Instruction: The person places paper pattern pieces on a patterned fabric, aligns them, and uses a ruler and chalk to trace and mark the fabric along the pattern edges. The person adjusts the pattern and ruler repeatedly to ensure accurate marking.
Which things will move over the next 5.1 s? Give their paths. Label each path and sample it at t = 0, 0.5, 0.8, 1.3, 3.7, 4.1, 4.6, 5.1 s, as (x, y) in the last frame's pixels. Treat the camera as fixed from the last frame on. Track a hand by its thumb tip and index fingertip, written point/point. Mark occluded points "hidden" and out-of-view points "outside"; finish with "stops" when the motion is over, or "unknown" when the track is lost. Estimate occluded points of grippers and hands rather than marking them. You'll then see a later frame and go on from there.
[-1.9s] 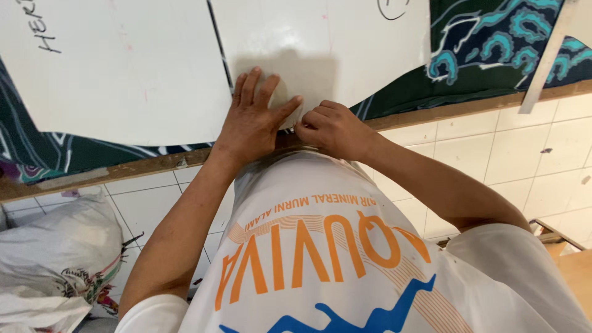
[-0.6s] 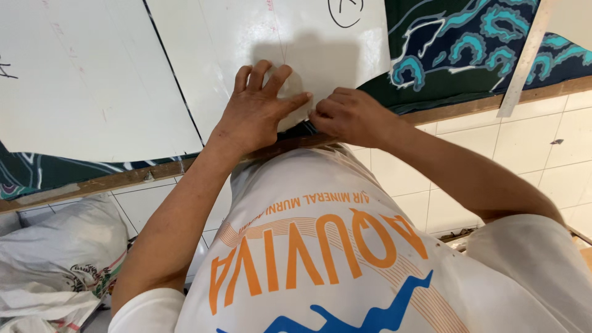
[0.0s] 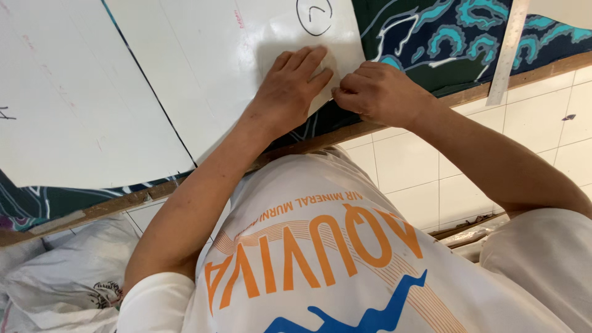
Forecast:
white tailor's chalk: (335, 92) (383, 56) (361, 76) (355, 76) (479, 107) (474, 93) outside outside
left hand: (306, 94)/(326, 77) (305, 94)/(341, 75) (306, 95)/(342, 75) (311, 96)/(343, 78) outside outside outside outside
right hand: (346, 100)/(340, 96) (390, 62)/(392, 57) (361, 81)/(367, 73) (355, 92)/(356, 83) (473, 85)/(476, 84) (487, 51)/(494, 48) outside outside

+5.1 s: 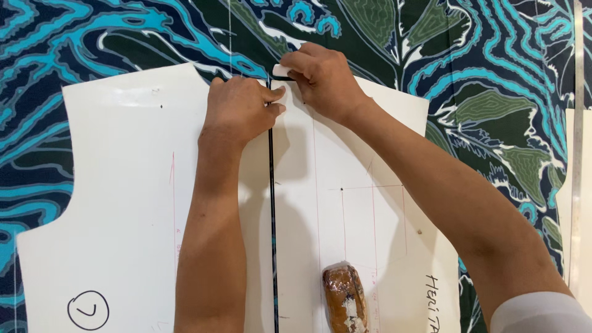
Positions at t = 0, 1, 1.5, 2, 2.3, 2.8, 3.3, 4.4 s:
white tailor's chalk: (281, 71) (312, 118) (307, 101) (307, 106) (307, 119) (305, 123) hidden (310, 102)
left hand: (278, 110)/(282, 100) (277, 120)/(292, 114) (290, 137)/(294, 122) (294, 136)/(293, 122) (294, 133)/(293, 119) (304, 142)/(295, 119) (304, 143)/(295, 123) (306, 153)/(313, 136)
right hand: (293, 73)/(286, 65) (313, 119)/(319, 108) (309, 98)/(311, 92) (310, 102)/(312, 93) (310, 117)/(309, 107) (314, 122)/(306, 117) (346, 119)/(327, 119) (333, 104)/(319, 102)

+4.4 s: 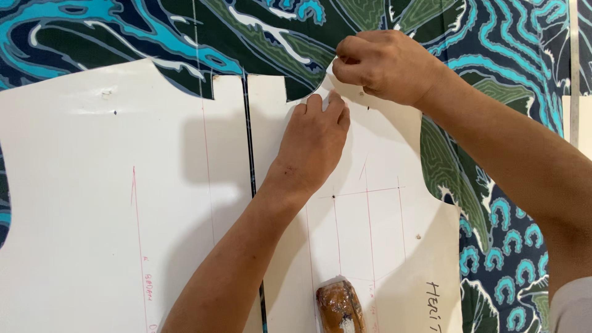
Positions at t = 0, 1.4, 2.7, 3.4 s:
white tailor's chalk: (331, 68) (338, 69) (415, 108) (400, 94)
left hand: (332, 127)/(339, 107) (336, 149)/(361, 118) (352, 137)/(379, 113) (355, 138)/(382, 113)
right hand: (358, 67)/(343, 66) (344, 79)/(342, 67) (421, 113)/(431, 109) (399, 99)/(408, 85)

